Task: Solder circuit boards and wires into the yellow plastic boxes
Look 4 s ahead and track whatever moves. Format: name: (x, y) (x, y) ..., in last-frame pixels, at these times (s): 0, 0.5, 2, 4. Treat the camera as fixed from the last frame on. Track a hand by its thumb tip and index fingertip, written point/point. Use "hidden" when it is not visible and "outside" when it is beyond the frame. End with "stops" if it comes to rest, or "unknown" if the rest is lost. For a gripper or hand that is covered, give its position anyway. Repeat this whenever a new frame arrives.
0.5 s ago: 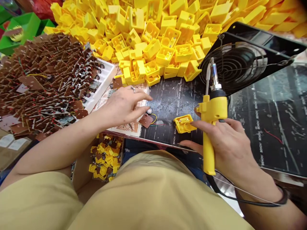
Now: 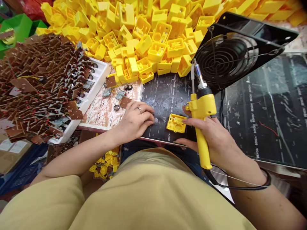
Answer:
yellow soldering gun: (202, 107) (248, 116) (221, 151) (207, 141)
yellow plastic box: (177, 123) (170, 123) stops
left hand: (153, 120)/(152, 122) (160, 115)/(158, 118) (158, 121)/(157, 124) (160, 114)/(159, 115)
right hand: (178, 138)/(182, 124) (196, 143)/(211, 130) (219, 165)/(230, 155) (217, 157)/(221, 156)

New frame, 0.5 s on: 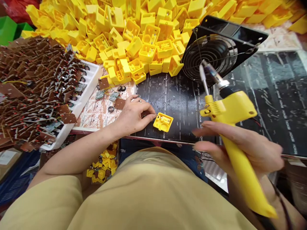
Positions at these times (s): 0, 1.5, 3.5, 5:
yellow soldering gun: (230, 109) (211, 144) (198, 136) hidden
yellow plastic box: (163, 122) (163, 122) (163, 120) (106, 167)
left hand: (154, 114)/(152, 117) (153, 120)/(151, 123) (154, 113)/(153, 114) (132, 144)/(137, 121)
right hand: (188, 138)/(200, 125) (211, 157)/(218, 147) (207, 150)/(211, 149) unknown

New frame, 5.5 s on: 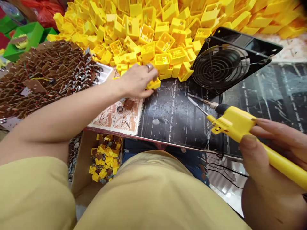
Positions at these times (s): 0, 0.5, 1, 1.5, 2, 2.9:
yellow soldering gun: hidden (231, 111) (205, 106) (204, 108) (177, 104) (186, 107)
yellow plastic box: hidden hidden (157, 120) (164, 117) (163, 120) (170, 122)
yellow plastic box: (153, 84) (169, 123) (181, 125) (179, 124) hidden hidden
small wired circuit board: (128, 104) (128, 104) (128, 104) (128, 104) (126, 103) (138, 114)
left hand: (152, 92)/(156, 81) (161, 121)/(163, 105) (156, 130)/(168, 111) (165, 129)/(165, 112) (133, 102)/(131, 101) (133, 109)/(127, 106)

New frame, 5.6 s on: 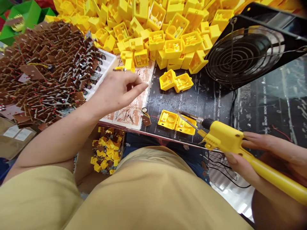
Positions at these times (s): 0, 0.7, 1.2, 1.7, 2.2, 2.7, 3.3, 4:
yellow soldering gun: hidden hidden (209, 138) (208, 140) (229, 137) (247, 113) (223, 101) (218, 107)
yellow plastic box: (186, 125) (186, 125) (186, 125) (186, 125) (186, 125) (186, 125) (180, 117) (179, 122)
small wired circuit board: hidden (125, 91) (125, 91) (125, 91) (125, 91) (125, 91) (117, 92) (145, 114)
left hand: (147, 90)/(142, 96) (162, 112)/(164, 113) (162, 110)/(159, 112) (162, 111)/(159, 113) (162, 111)/(159, 113) (164, 130)/(174, 117) (128, 72)/(124, 80) (142, 111)/(145, 110)

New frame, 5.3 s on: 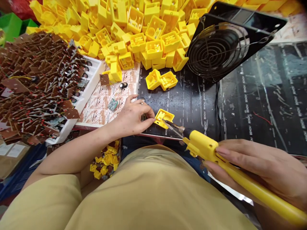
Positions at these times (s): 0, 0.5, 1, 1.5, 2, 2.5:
yellow soldering gun: (203, 146) (198, 146) (192, 145) (208, 144) (191, 145) (206, 144)

